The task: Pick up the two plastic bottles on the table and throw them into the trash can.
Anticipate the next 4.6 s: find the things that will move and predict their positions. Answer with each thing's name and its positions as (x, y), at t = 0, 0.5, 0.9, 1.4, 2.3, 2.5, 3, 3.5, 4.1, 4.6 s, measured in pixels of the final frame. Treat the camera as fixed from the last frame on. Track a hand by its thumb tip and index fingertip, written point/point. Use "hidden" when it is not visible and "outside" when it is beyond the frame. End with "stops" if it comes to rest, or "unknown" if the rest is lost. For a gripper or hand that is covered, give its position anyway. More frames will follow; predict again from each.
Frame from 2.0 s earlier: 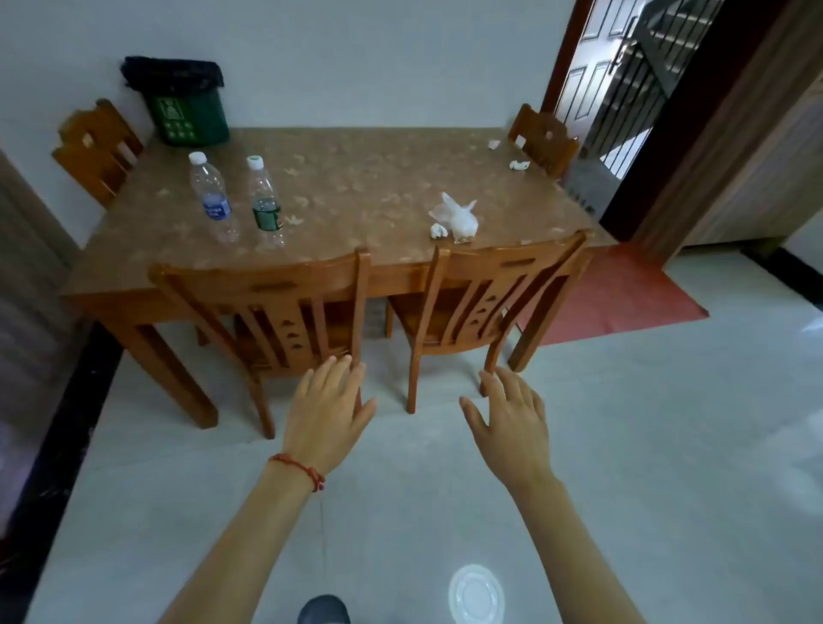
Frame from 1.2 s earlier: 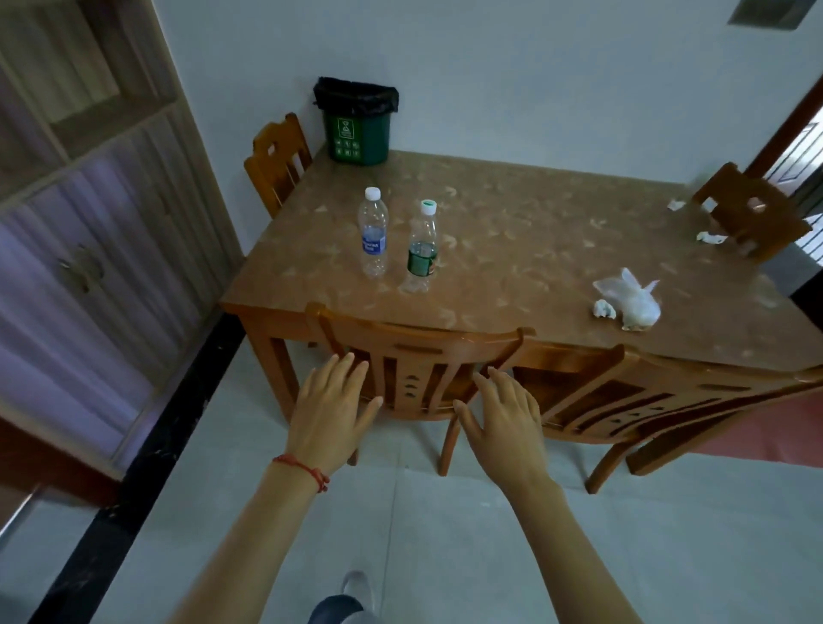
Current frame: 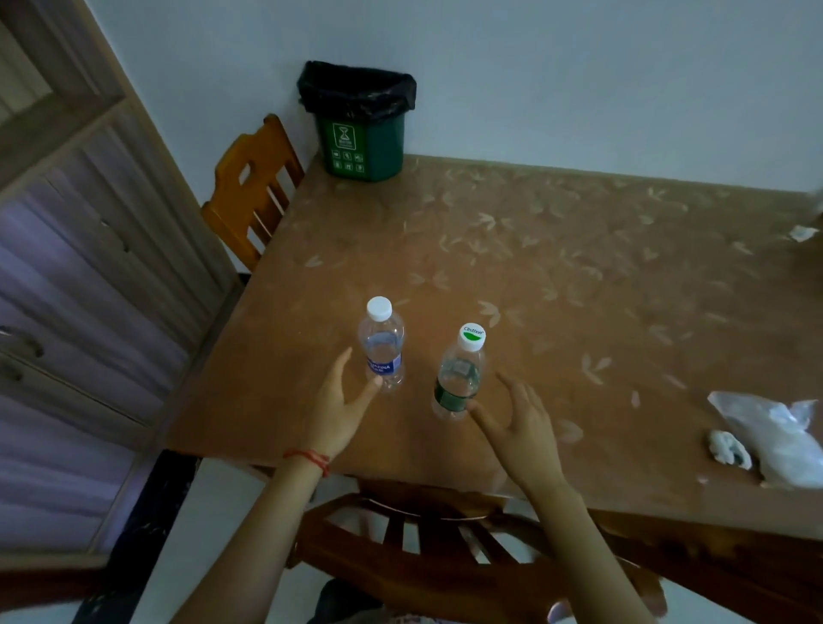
clear plastic bottle with blue label: (382, 347) (381, 347) (369, 350) (275, 382) outside outside outside outside outside outside
clear plastic bottle with green label: (459, 373) (459, 373) (451, 374) (385, 370) outside outside outside outside outside (19, 404)

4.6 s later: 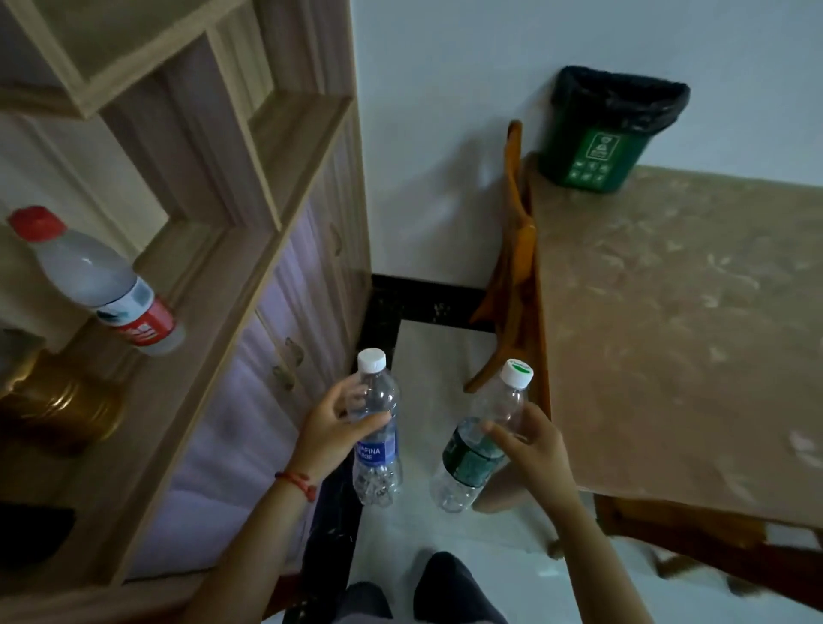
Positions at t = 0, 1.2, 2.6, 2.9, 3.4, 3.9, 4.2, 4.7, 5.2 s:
clear plastic bottle with blue label: (374, 428) (431, 145) (536, 80) (543, 96) (545, 87) (546, 89) (547, 80) (590, 42) (639, 49)
clear plastic bottle with green label: (480, 439) (493, 156) (579, 88) (586, 85) (642, 35) (637, 59) (622, 77) (604, 81) hidden
left hand: (394, 420)/(374, 380) (442, 114)/(436, 107) (551, 44)/(554, 47) (558, 63)/(565, 57) (565, 48)/(568, 52) (563, 53)/(566, 54) (563, 35)/(568, 50) outside/(612, 6) (663, 4)/(660, 13)
right hand: (483, 424)/(496, 411) (498, 138)/(504, 125) (598, 67)/(602, 70) (607, 66)/(611, 75) (672, 11)/(666, 26) (657, 32)/(657, 53) (639, 45)/(647, 73) (618, 78)/(646, 81) (592, 125)/(614, 138)

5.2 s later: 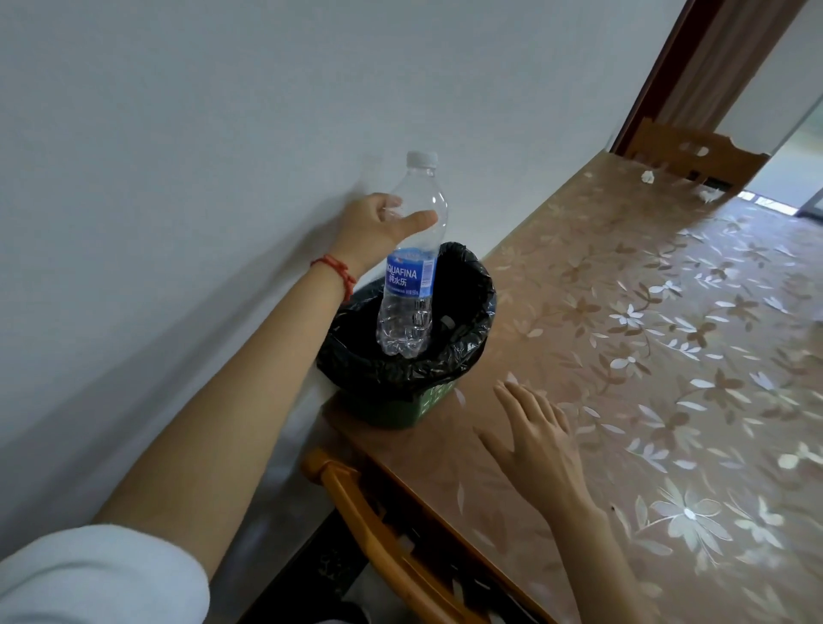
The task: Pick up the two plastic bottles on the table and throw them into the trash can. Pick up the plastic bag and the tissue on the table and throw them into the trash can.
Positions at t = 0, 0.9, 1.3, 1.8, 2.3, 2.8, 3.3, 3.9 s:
clear plastic bottle with blue label: (411, 257) (441, 321) (441, 321) (441, 321) hidden hidden hidden hidden
left hand: (434, 214)/(406, 204) (474, 395)/(456, 345) (490, 459)/(472, 413) (522, 477)/(521, 434) outside/(642, 578) outside outside unknown
right hand: (480, 425)/(499, 397) (487, 435)/(505, 404) (538, 474)/(558, 445) (601, 564)/(635, 556) outside outside unknown

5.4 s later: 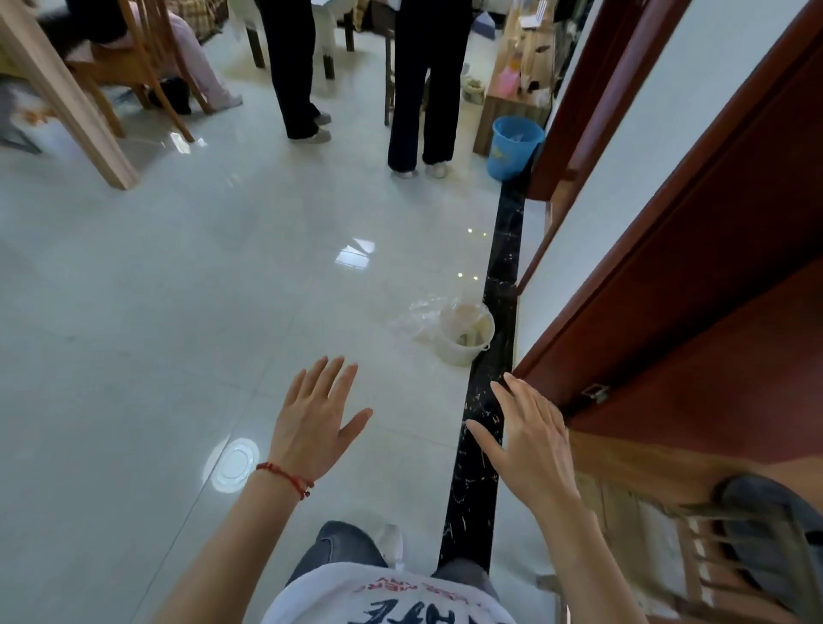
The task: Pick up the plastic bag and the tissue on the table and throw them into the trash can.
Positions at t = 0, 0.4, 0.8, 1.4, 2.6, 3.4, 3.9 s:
left hand: (369, 393)/(344, 382) (328, 331)/(304, 340) (265, 333)/(241, 358) (180, 374)/(160, 421) outside outside outside
right hand: (473, 420)/(496, 396) (418, 322)/(435, 314) (348, 283)/(354, 276) (257, 284)/(262, 278) outside outside outside

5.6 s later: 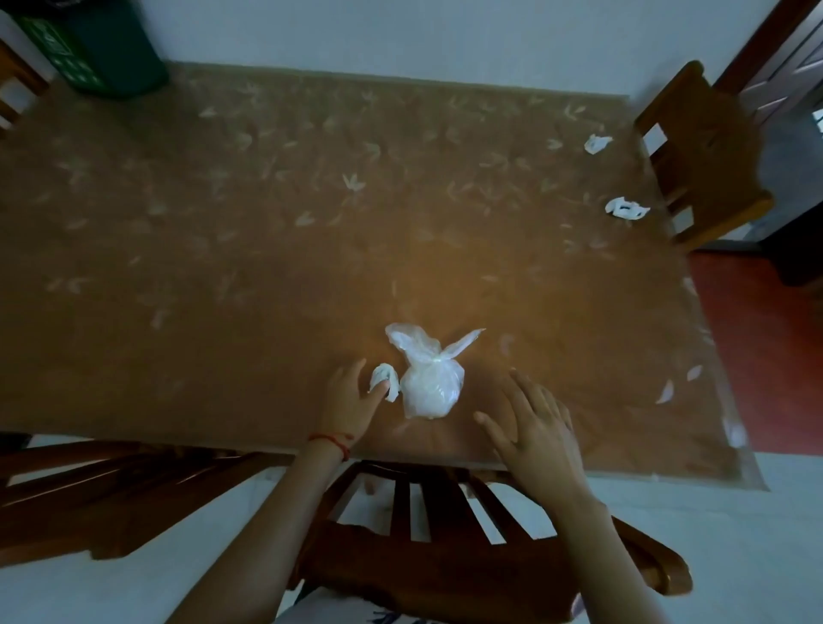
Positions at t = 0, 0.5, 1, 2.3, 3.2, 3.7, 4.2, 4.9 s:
crumpled white tissue: (385, 381) (390, 374) (372, 381) (309, 400) outside outside outside outside
knotted white plastic bag: (431, 377) (431, 377) (431, 377) (386, 366) (191, 545) outside outside outside

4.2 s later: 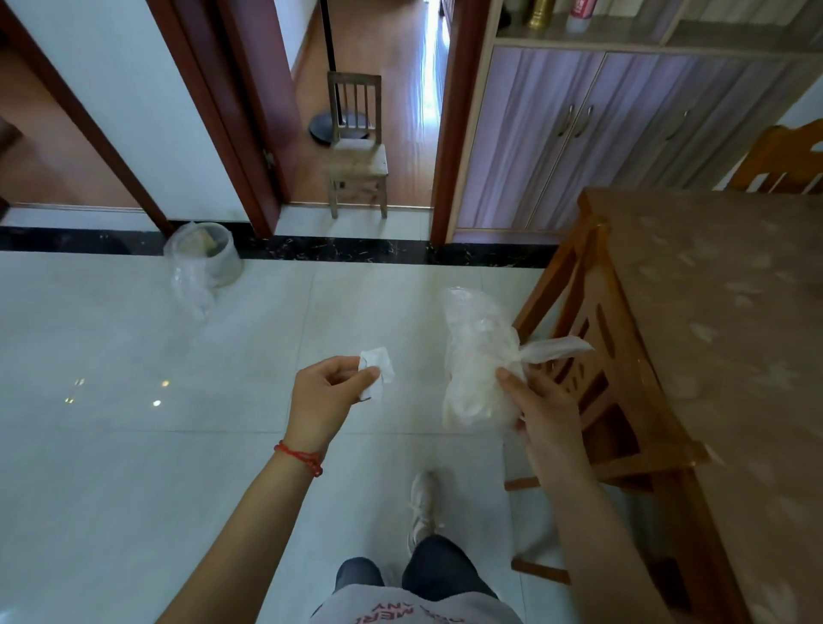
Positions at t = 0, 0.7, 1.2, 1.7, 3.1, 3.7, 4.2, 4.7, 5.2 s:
crumpled white tissue: (375, 372) (404, 179) (399, 93) (430, 55) (564, 58) (676, 62) (757, 54) (817, 58) outside
knotted white plastic bag: (481, 363) (477, 174) (462, 103) (481, 61) (588, 78) (714, 69) (789, 67) outside outside
left hand: (374, 368)/(376, 363) (402, 177)/(403, 171) (400, 93)/(400, 86) (432, 53)/(431, 50) (567, 55)/(570, 57) (677, 60)/(681, 59) (758, 55)/(764, 50) (818, 59)/outside outside
right hand: (494, 372)/(495, 362) (485, 181)/(487, 176) (470, 104)/(469, 115) (486, 64)/(486, 64) (588, 73)/(589, 83) (716, 66)/(715, 72) (794, 64)/(791, 69) outside outside

